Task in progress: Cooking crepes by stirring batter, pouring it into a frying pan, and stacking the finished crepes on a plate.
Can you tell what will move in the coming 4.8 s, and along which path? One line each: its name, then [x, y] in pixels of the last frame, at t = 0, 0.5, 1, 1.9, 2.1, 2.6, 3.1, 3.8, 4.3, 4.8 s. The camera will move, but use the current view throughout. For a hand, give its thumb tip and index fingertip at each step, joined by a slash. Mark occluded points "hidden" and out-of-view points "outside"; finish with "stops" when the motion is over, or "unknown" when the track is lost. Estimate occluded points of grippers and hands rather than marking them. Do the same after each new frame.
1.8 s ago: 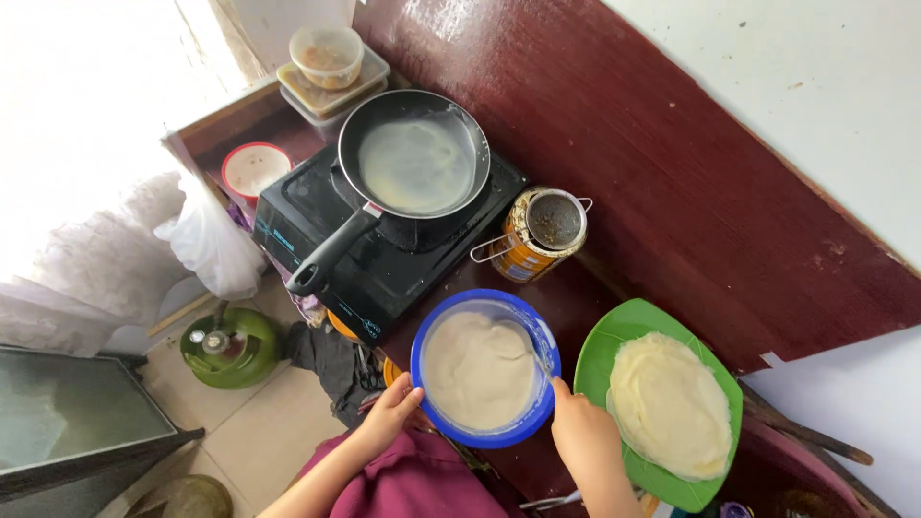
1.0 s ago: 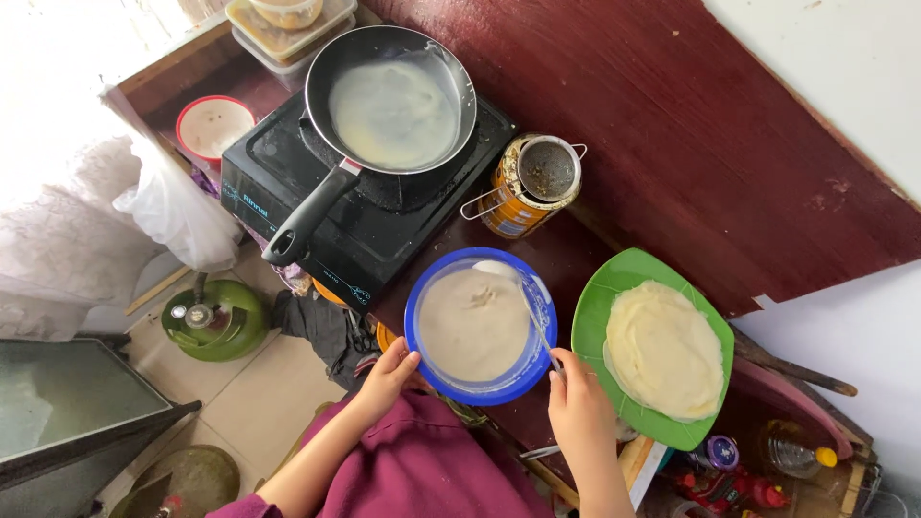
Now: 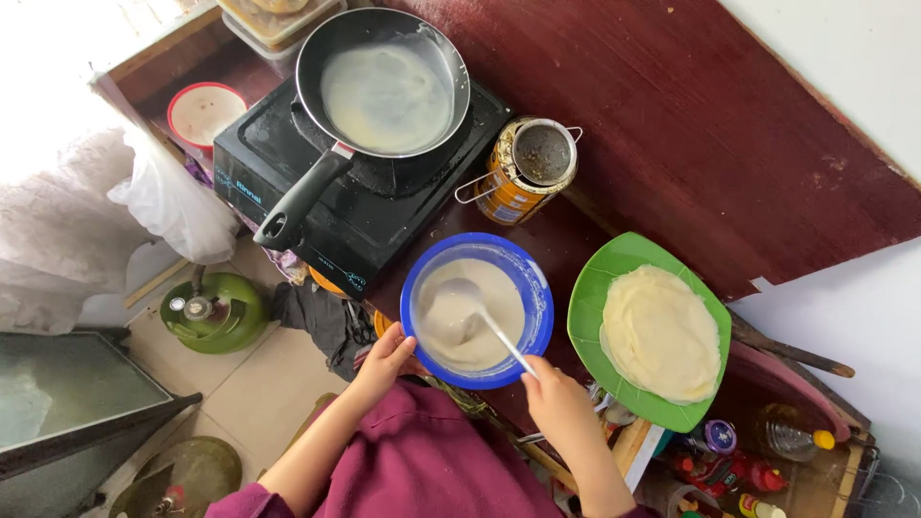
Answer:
metal ladle: [489, 322] [488, 307] [490, 359] [517, 297] [527, 331] [490, 312] [517, 310] [509, 321] [504, 334] [524, 309]
right hand: [525, 379]/[521, 362] [512, 355]/[507, 340] [541, 410]/[531, 386] [543, 345]/[537, 329] [573, 369]/[562, 371] [509, 360]/[512, 344] [540, 373]/[538, 353] [537, 389]/[533, 354] [524, 386]/[519, 357] [546, 381]/[544, 347]

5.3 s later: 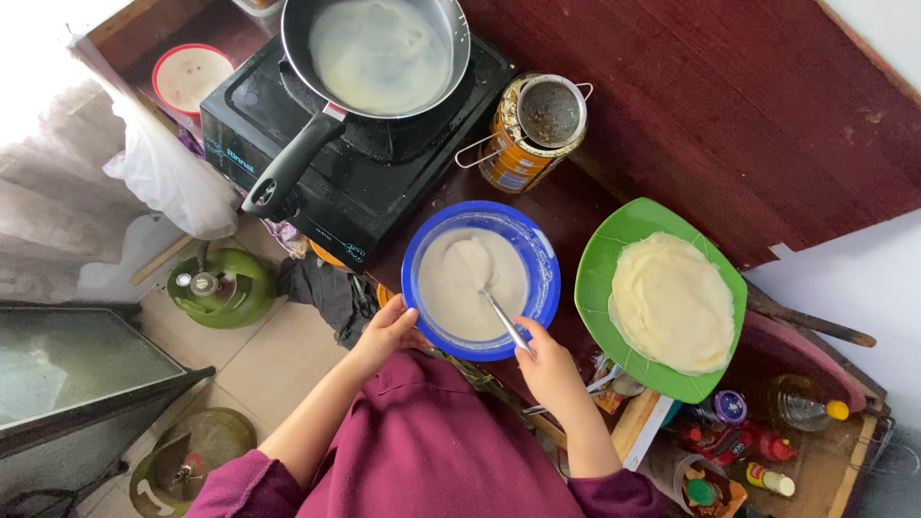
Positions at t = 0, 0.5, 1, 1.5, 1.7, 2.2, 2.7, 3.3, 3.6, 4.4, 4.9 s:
metal ladle: [491, 299] [528, 276] [481, 302] [510, 279] [480, 288] [497, 335] [488, 267] [515, 328] [482, 293] [489, 290] [508, 272]
right hand: [517, 352]/[513, 318] [546, 339]/[545, 309] [516, 352]/[510, 324] [528, 326]/[528, 301] [511, 338]/[504, 315] [538, 381]/[523, 358] [518, 318]/[512, 298] [552, 347]/[544, 353] [506, 332]/[510, 324] [514, 350]/[523, 324] [521, 338]/[524, 314]

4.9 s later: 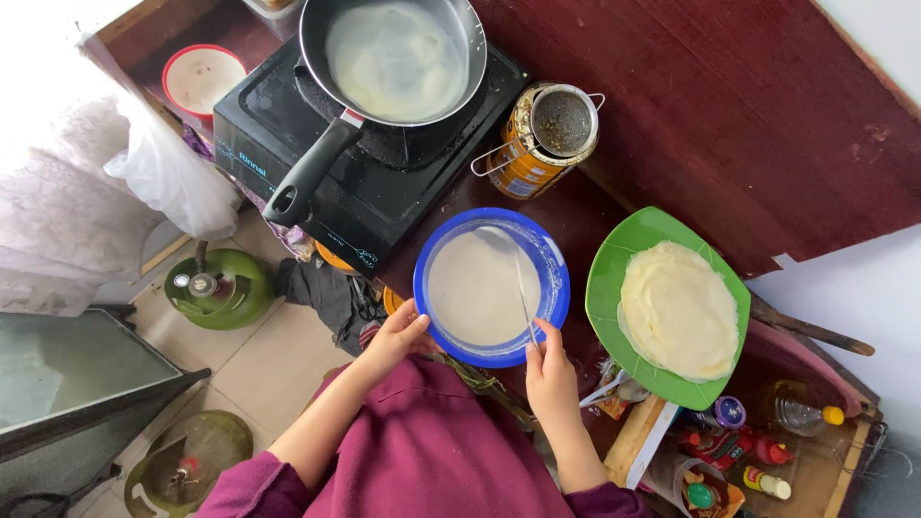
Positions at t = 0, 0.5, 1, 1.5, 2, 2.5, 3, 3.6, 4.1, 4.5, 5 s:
metal ladle: [520, 281] [520, 279] [529, 270] [539, 268] [533, 286] [528, 283] [531, 283] [538, 279] [545, 286] [534, 281] [538, 272]
left hand: [426, 317]/[435, 309] [427, 315]/[439, 310] [430, 314]/[427, 337] [427, 314]/[425, 337] [424, 312]/[424, 336] [424, 313]/[422, 335] [424, 313]/[424, 335] [424, 315]/[424, 338] [427, 316]/[430, 335] [428, 318]/[434, 334] [423, 315]/[423, 318]
right hand: [532, 346]/[535, 323] [525, 340]/[530, 316] [527, 333]/[539, 319] [527, 329]/[543, 322] [521, 333]/[536, 332] [519, 333]/[525, 338] [521, 333]/[528, 336] [522, 333]/[528, 344] [527, 331]/[528, 334] [527, 334]/[530, 334] [569, 326]/[574, 311]

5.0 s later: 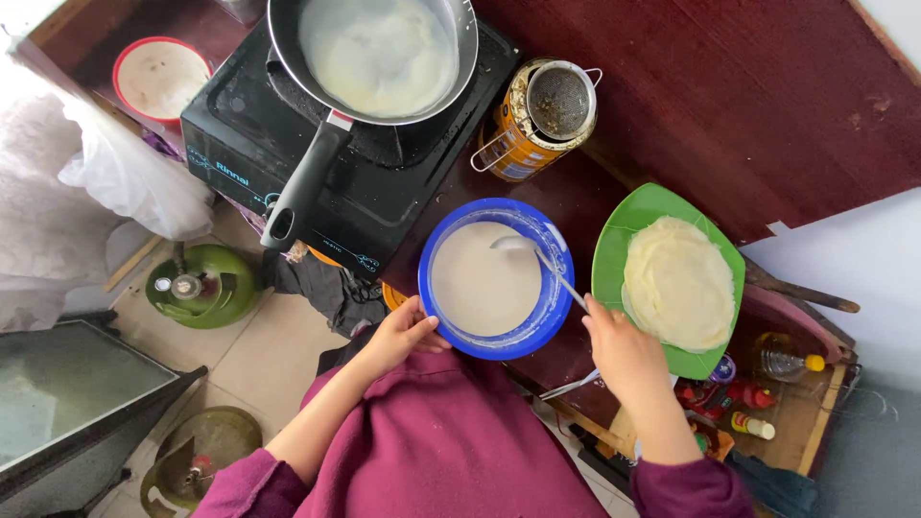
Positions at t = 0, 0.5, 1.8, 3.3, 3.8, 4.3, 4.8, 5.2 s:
metal ladle: [550, 268] [568, 290] [565, 281] [548, 307] [532, 326] [535, 331] [549, 310] [528, 315]
right hand: [587, 322]/[589, 303] [610, 345]/[618, 347] [590, 344]/[598, 329] [579, 368]/[582, 354] [571, 391]/[560, 359] [569, 398]/[563, 360] [586, 376]/[577, 346] [573, 374]/[566, 350]

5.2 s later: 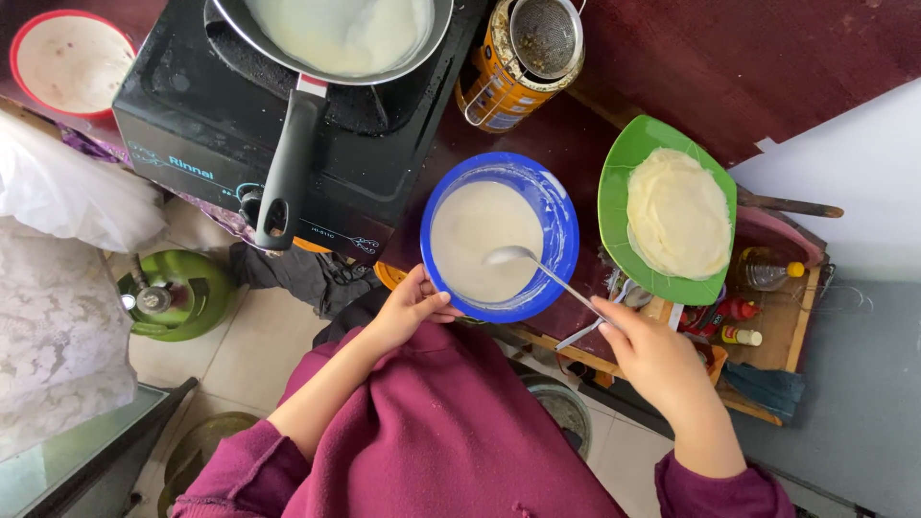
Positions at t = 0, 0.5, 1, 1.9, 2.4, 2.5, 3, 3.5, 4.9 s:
metal ladle: [550, 275] [583, 292] [564, 292] [544, 290] [498, 241] [504, 231] [502, 223] [505, 227] [527, 288]
left hand: [447, 295]/[444, 284] [446, 297]/[443, 281] [448, 295]/[445, 283] [447, 296]/[443, 283] [453, 292]/[446, 280] [453, 292]/[447, 280] [457, 293]/[453, 273] [450, 293]/[448, 272] [429, 291]/[427, 275]
right hand: [607, 327]/[593, 303] [645, 325]/[633, 311] [641, 315]/[621, 308] [614, 319]/[594, 306] [549, 288]/[533, 280] [551, 277]/[534, 270] [551, 276]/[536, 267] [551, 280]/[538, 264] [553, 339]/[553, 319]

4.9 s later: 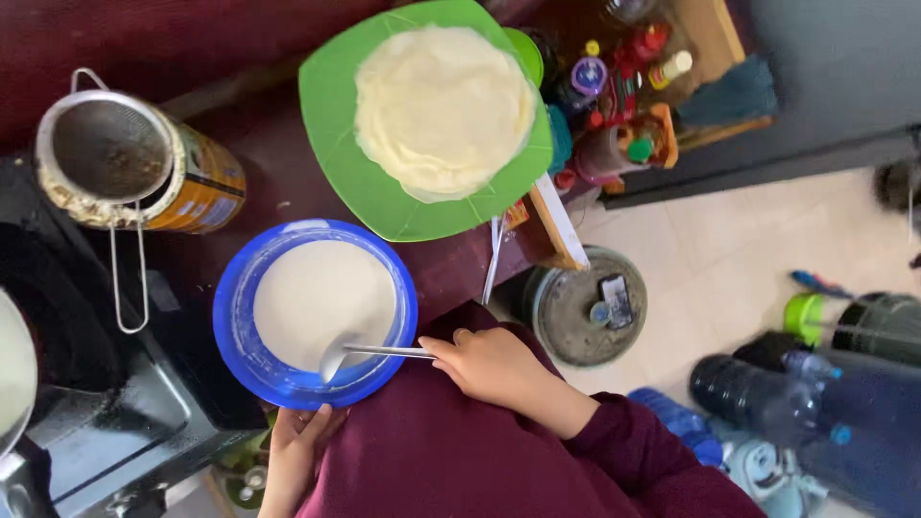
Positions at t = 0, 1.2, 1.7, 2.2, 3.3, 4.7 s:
metal ladle: [374, 351] [374, 352] [359, 279] [302, 329] [299, 315] [303, 328]
left hand: [327, 408]/[319, 390] [318, 413]/[314, 415] [339, 405]/[293, 396] [344, 401]/[279, 398] [342, 402]/[278, 394] [340, 401]/[271, 388]
right hand: [436, 364]/[425, 342] [445, 367]/[424, 346] [432, 312]/[409, 286] [393, 349]/[359, 329] [385, 339]/[370, 323] [391, 362]/[363, 335]

